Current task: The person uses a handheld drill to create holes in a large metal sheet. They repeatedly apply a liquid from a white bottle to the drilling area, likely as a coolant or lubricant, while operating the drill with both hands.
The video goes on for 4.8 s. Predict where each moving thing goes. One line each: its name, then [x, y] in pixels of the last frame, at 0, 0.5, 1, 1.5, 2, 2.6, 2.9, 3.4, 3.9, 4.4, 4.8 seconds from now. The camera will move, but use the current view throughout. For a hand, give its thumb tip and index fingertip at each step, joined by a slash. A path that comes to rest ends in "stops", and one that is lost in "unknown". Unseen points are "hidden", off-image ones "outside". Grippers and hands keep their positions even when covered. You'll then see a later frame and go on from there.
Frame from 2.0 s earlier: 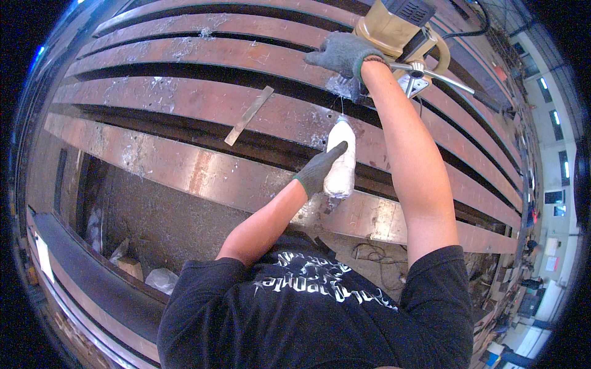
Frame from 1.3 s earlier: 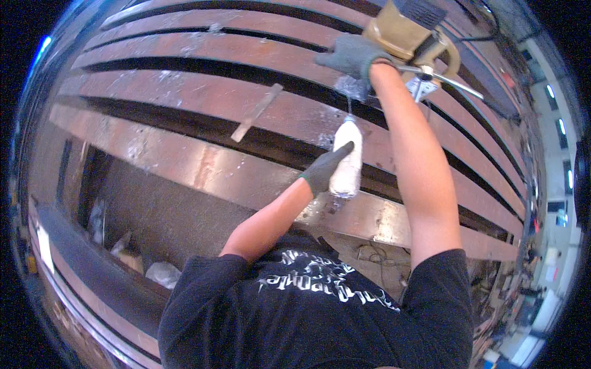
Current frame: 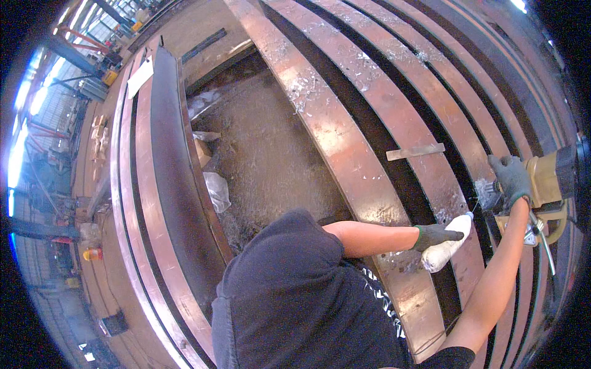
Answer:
white plastic bottle: [447, 243] [448, 243] [448, 238] [449, 241] [437, 251] [422, 235] [421, 235] [430, 247] [430, 199] [396, 212] [393, 213]
yellow magnetic drill with feed handles: [547, 192] [547, 191] [541, 193] [544, 192] [524, 186] [518, 160] [519, 164] [525, 191] [535, 213] stops
left hand: [460, 235]/[455, 243] [461, 235]/[456, 243] [459, 231]/[453, 243] [458, 234]/[453, 244] [448, 223]/[447, 236] [435, 217]/[434, 225] [435, 219]/[434, 225] [442, 222]/[442, 231] [416, 211]/[419, 179] [381, 226]/[392, 192] [361, 205]/[376, 172]
right hand: [490, 157]/[501, 169] [490, 157]/[501, 168] [485, 157]/[495, 165] [485, 156]/[493, 165] [476, 149]/[478, 148] [463, 125]/[469, 120] [472, 140]/[478, 138] [479, 156]/[481, 155] unknown

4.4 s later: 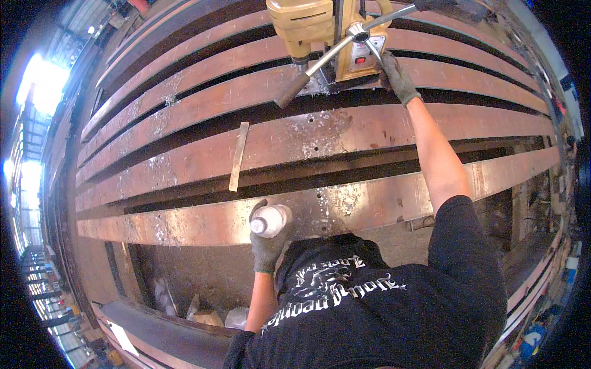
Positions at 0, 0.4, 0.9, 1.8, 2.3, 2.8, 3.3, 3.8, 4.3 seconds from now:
flat metal strip: [238, 156] [238, 156] [233, 147] [284, 87] [286, 108] [291, 91] [285, 110] [291, 92] [275, 136]
left hand: [291, 225]/[262, 203] [264, 238]/[242, 208] [239, 170]/[234, 163] [279, 102]/[281, 92] [280, 113]/[277, 119] [283, 102]/[282, 109] [274, 121]/[273, 122] [269, 104]/[269, 103] [262, 129]/[255, 119]
right hand: [378, 67]/[381, 61] [369, 60]/[368, 58] [363, 61]/[367, 63] [357, 62]/[362, 64] [360, 61]/[365, 63] [361, 62]/[366, 66] [361, 62]/[366, 67] [358, 63]/[365, 67] [371, 71]/[378, 74]

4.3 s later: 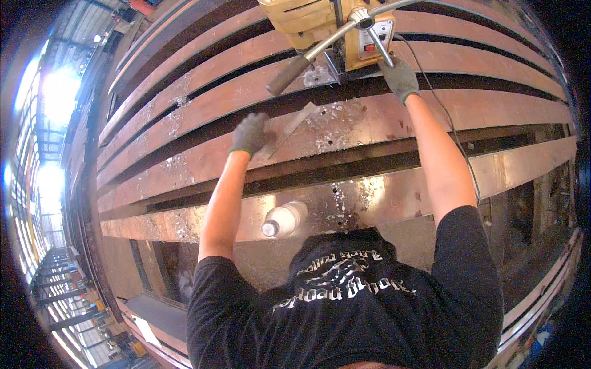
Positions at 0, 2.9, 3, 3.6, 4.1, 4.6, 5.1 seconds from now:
yellow magnetic drill with feed handles: [329, 26] [333, 47] [333, 48] [340, 45] [329, 26] [323, 25] [330, 26]
left hand: [273, 126]/[265, 116] outside outside outside outside outside outside
right hand: [379, 57]/[387, 60] [391, 59]/[401, 50] [393, 58]/[403, 49] [395, 50]/[410, 47] [357, 52]/[368, 57] [369, 42]/[382, 46] [360, 58]/[370, 64]

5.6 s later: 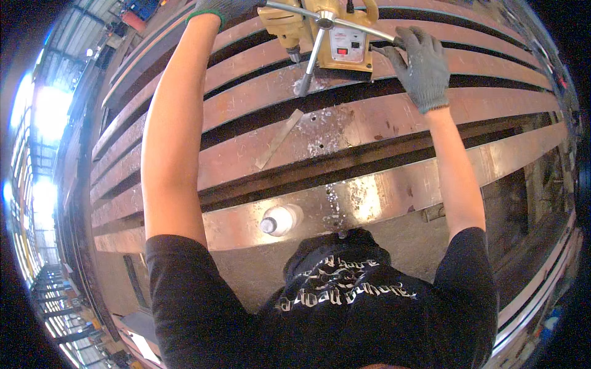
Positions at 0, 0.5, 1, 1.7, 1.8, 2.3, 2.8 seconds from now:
white plastic bottle: [281, 220] [281, 220] [280, 183] [308, 146] stops
left hand: outside [261, 6]/[246, 17] outside/[250, 14] outside/[244, 18] outside/[245, 18] [263, 3]/[249, 15] outside/[245, 18]
right hand: [388, 51]/[399, 35] [303, 220]/[289, 181] [274, 205]/[278, 176] [301, 145]/[305, 149] stops

